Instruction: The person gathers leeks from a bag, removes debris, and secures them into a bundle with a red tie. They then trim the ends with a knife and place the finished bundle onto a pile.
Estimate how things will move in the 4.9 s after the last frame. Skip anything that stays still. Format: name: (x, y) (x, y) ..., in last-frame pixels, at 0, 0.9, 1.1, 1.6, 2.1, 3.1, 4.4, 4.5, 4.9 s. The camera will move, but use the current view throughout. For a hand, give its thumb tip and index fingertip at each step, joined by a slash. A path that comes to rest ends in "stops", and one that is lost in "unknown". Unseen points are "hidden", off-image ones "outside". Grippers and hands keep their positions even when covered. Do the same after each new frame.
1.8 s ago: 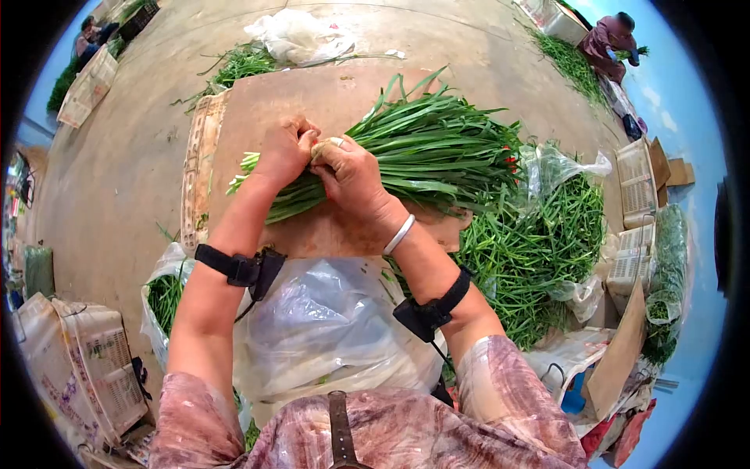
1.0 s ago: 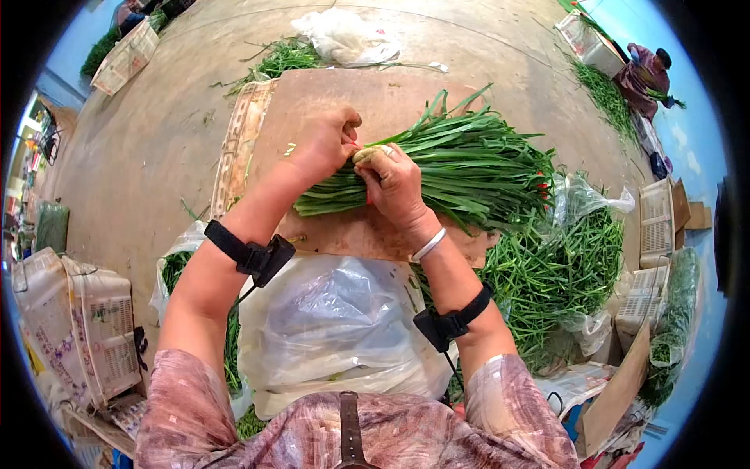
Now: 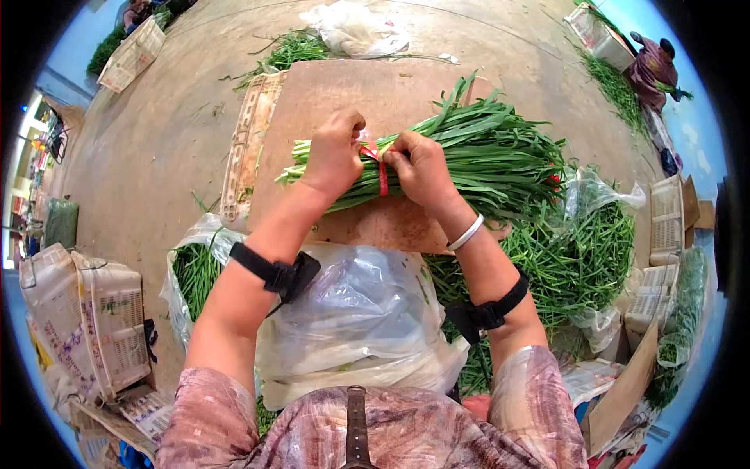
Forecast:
tied bundle of green leeks: (443, 157) (438, 158) (431, 163) (446, 156) (442, 153) (444, 157) (398, 176) (441, 22) (412, 186)
red tie strip: (382, 168) (375, 154) (373, 150) (380, 165) (378, 163) (380, 168) (298, 69) hidden hidden
large knife with wooden handle: hidden hidden hidden hidden hidden hidden (547, 357) (547, 357) (509, 337)
left hand: (354, 138)/(362, 122) (387, 185)/(390, 175) (395, 192)/(396, 179) (375, 162)/(373, 143) (361, 146)/(354, 123) (374, 132)/(369, 108) (249, 33)/(240, 13) (371, 62)/(348, 3) (438, 210)/(461, 143)
right hand: (386, 151)/(395, 153) (358, 141)/(359, 134) (379, 124)/(377, 105) (392, 161)/(388, 148) (391, 149)/(390, 148) (390, 156)/(388, 148) (376, 167)/(484, 72) (452, 213)/(510, 124) (492, 314)/(492, 309)

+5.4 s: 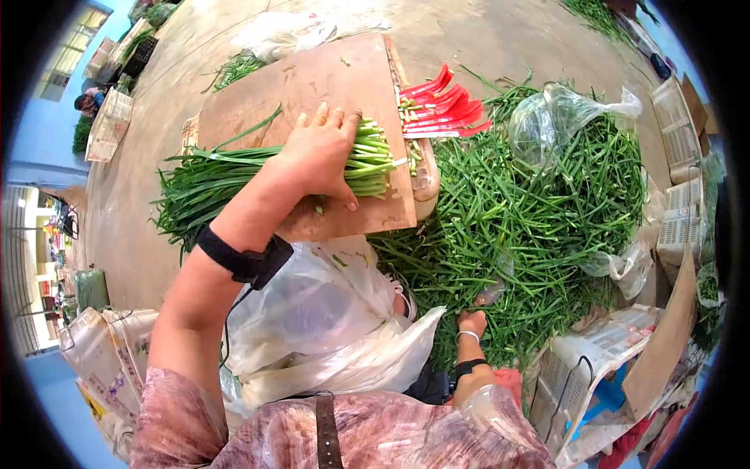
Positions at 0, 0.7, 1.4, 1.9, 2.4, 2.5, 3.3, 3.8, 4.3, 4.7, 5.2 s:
tied bundle of green leeks: (264, 176) (246, 184) (250, 194) (245, 198) (245, 198) (246, 196) (250, 195) (243, 196) (247, 197) (246, 199) (238, 199)
large knife with wooden handle: (490, 293) (523, 313) (470, 248) (380, 192) (367, 189) (367, 187) (351, 168) (369, 168) (402, 197) (365, 190) (511, 241)
left hand: (343, 195)/(353, 108) (341, 197)/(348, 96) (342, 198)/(345, 137) (334, 185)/(325, 136) (334, 181)/(329, 141) (334, 179)/(330, 141) (334, 183)/(330, 145) (334, 183)/(329, 143) (336, 184)/(331, 139) (335, 184)/(331, 139) (334, 187)/(319, 91)
right hand: (465, 310)/(471, 314) (499, 346)/(496, 350) (448, 324)/(452, 312) (396, 274)/(402, 255) (391, 268)/(408, 261) (389, 268)/(408, 261) (374, 228)/(380, 195) (386, 222)/(403, 193) (408, 266)/(415, 264) (375, 257)/(394, 253) (486, 295)/(502, 288)

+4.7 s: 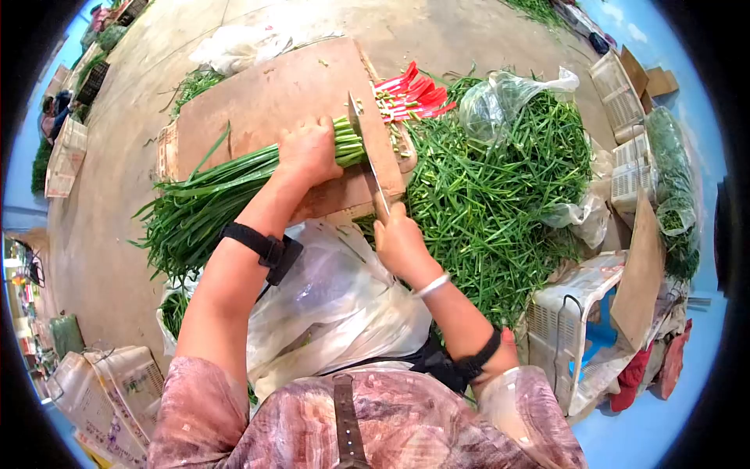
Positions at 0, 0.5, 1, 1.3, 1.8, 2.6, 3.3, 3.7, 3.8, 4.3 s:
tied bundle of green leeks: (246, 185) (245, 182) (249, 182) (246, 193) (234, 194) (43, 335) outside hidden outside outside
red tie strip: hidden (296, 176) (303, 190) (309, 198) (298, 181) (45, 334) hidden outside outside (333, 462)
large knife with wooden handle: (368, 158) (484, 193) (454, 242) stops
left hand: (331, 164)/(324, 125) (338, 160)/(318, 81) (302, 190)/(293, 126) (303, 202)/(291, 132) (299, 200)/(282, 130) unknown
right hand: (376, 220)/(391, 216) (471, 246)/(483, 239) (436, 194)/(437, 187) (339, 141)/(341, 140) (551, 185)/(551, 196) (103, 282)/(64, 153) outside (170, 432)/(146, 417) (174, 425)/(152, 408) (197, 403)/(185, 383)

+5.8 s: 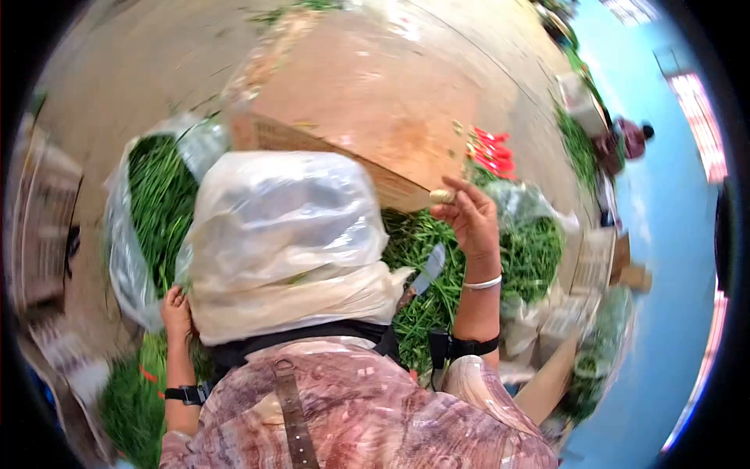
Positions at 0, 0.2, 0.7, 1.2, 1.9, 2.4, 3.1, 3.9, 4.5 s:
red tie strip: hidden hidden (489, 172) (520, 185) (424, 96) (353, 69) (369, 74) stops
left hand: (187, 296)/(185, 285) (193, 288)/(196, 283) (156, 319)/(154, 313) (448, 236)/(468, 201) (384, 151)/(389, 167) (326, 88)/(329, 105) (176, 176)/(157, 153) (153, 177)/(144, 163) (181, 194)/(156, 165)
right hand: (457, 193)/(445, 181) (472, 229)/(467, 227) (502, 171)/(498, 174) (576, 194)/(574, 187) (471, 39)/(467, 31) (346, 83)/(345, 68) (354, 64)/(351, 53) (159, 160)/(168, 152) (165, 158)/(167, 155)

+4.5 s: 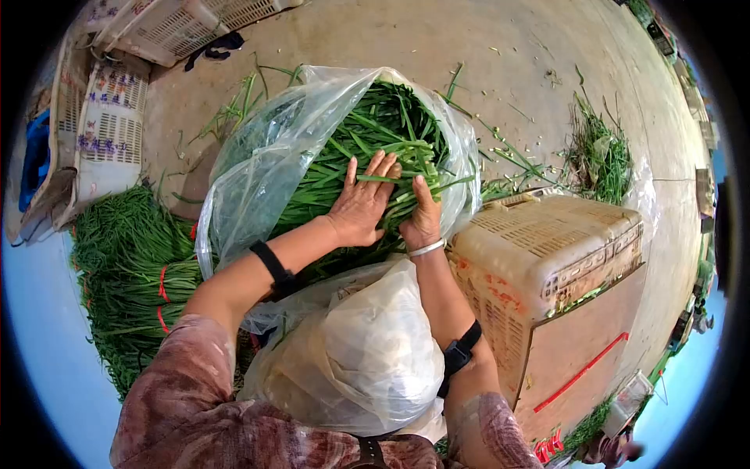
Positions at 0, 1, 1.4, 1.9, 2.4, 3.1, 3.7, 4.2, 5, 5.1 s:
loose bunch of green leeks: (357, 193) (371, 198) (371, 201) (356, 226) (422, 312) outside hidden outside outside (444, 468)
left hand: (382, 227)/(395, 165) (404, 167)/(418, 139) (392, 167)/(406, 143) (376, 191)/(399, 143) (371, 212)/(399, 157) (595, 395)/(639, 315) unknown
right hand: (413, 174)/(415, 161) (420, 179)/(425, 166) (407, 185)/(414, 170) (360, 216)/(373, 193) (434, 358)/(445, 311) unknown

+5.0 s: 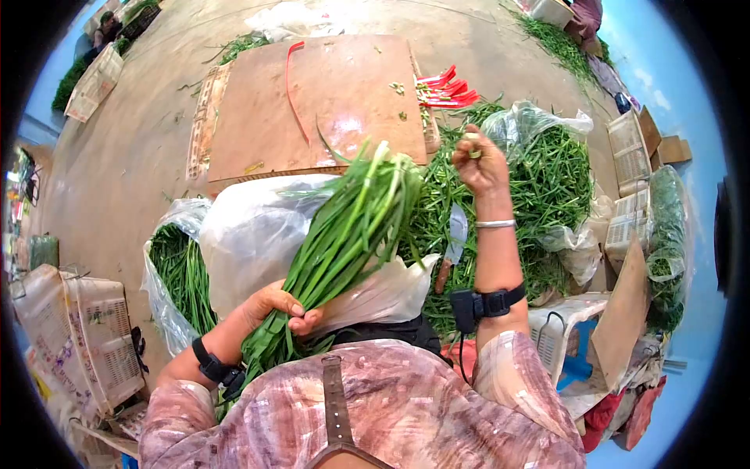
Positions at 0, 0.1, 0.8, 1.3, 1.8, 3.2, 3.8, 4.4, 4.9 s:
loose bunch of green leeks: (328, 252) (326, 247) (324, 238) (329, 242) (333, 242) (326, 217) (323, 221) (309, 219) (302, 231)
left hand: (297, 308)/(323, 295) (296, 305)/(319, 295) (297, 296)/(325, 282) (319, 304)/(333, 284) (324, 301)/(328, 282) (291, 273)/(290, 226) (294, 273)/(293, 221) (267, 254)/(281, 212) (279, 268)/(265, 209)
right hand: (470, 131)/(464, 126) (462, 136)/(455, 134) (413, 168)/(410, 171) (388, 171)/(400, 153) (449, 169)/(444, 164) (444, 150)/(444, 142) (454, 157)/(455, 156) (458, 172)/(465, 163) (390, 220)/(398, 208)

